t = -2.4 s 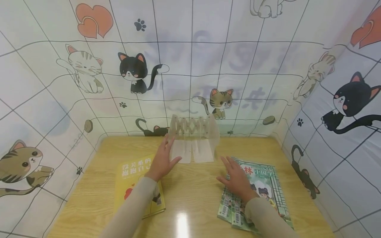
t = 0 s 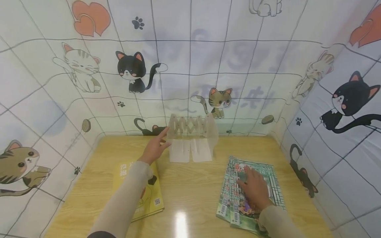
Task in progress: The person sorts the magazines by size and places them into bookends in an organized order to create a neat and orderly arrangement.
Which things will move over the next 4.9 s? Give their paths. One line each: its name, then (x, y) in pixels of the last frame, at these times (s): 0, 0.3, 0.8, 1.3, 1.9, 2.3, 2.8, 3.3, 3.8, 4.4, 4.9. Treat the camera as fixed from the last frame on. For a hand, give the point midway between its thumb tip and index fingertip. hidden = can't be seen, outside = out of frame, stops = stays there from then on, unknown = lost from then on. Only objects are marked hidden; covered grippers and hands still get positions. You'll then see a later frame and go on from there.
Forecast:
green illustrated magazine: (257, 196) (257, 196) (257, 196) (257, 196) (257, 196) (256, 198) (254, 200) (252, 199) (250, 194) (244, 190) (240, 186)
right hand: (245, 174) (247, 175) (254, 179) (262, 179) (270, 179) (270, 180) (272, 183) (272, 184) (270, 180) (263, 176) (260, 174)

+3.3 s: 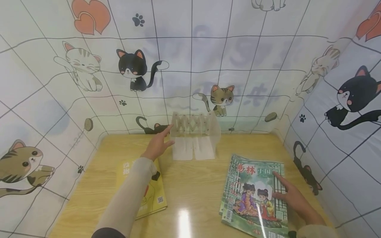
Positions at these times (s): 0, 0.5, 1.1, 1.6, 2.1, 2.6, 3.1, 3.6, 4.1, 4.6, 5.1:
green illustrated magazine: (255, 197) (253, 192) (247, 188) (243, 184) (241, 176) (238, 166) (236, 158) (233, 150) (226, 146) (223, 144) (221, 139)
right hand: (275, 182) (273, 178) (266, 174) (263, 173) (260, 168) (255, 162) (253, 158) (249, 152) (240, 147) (236, 144) (232, 142)

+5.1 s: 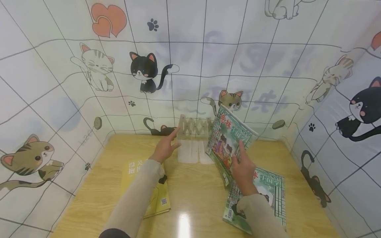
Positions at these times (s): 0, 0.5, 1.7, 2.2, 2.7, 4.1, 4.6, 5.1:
green illustrated magazine: (228, 143) (224, 141) (217, 140) (214, 139) (211, 138) stops
right hand: (239, 147) (232, 147) (225, 155) (219, 152) (214, 150) (220, 159) (227, 164) (230, 168)

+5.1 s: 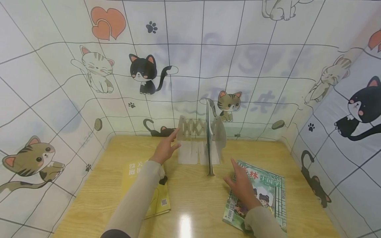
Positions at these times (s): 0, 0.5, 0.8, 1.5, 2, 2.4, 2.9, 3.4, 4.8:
right hand: (230, 168) (232, 174) (235, 177) (248, 181) (259, 186) (267, 189) (274, 190) (276, 189) (281, 186)

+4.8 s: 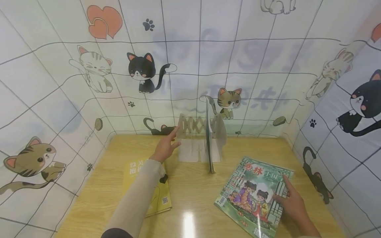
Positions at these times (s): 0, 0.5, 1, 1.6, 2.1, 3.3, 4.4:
green illustrated magazine: (253, 196) (253, 192) (252, 185) (251, 175) (248, 168) (242, 158) (235, 151)
right hand: (282, 183) (282, 182) (280, 176) (276, 170) (271, 168) (260, 164) (251, 155)

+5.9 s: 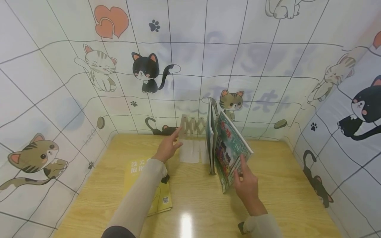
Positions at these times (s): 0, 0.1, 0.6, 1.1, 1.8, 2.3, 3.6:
green illustrated magazine: (229, 151) (229, 151) (225, 146) (222, 142) (219, 139) (217, 137) (214, 137)
right hand: (241, 164) (240, 164) (233, 159) (229, 155) (226, 150) (223, 147) (220, 152)

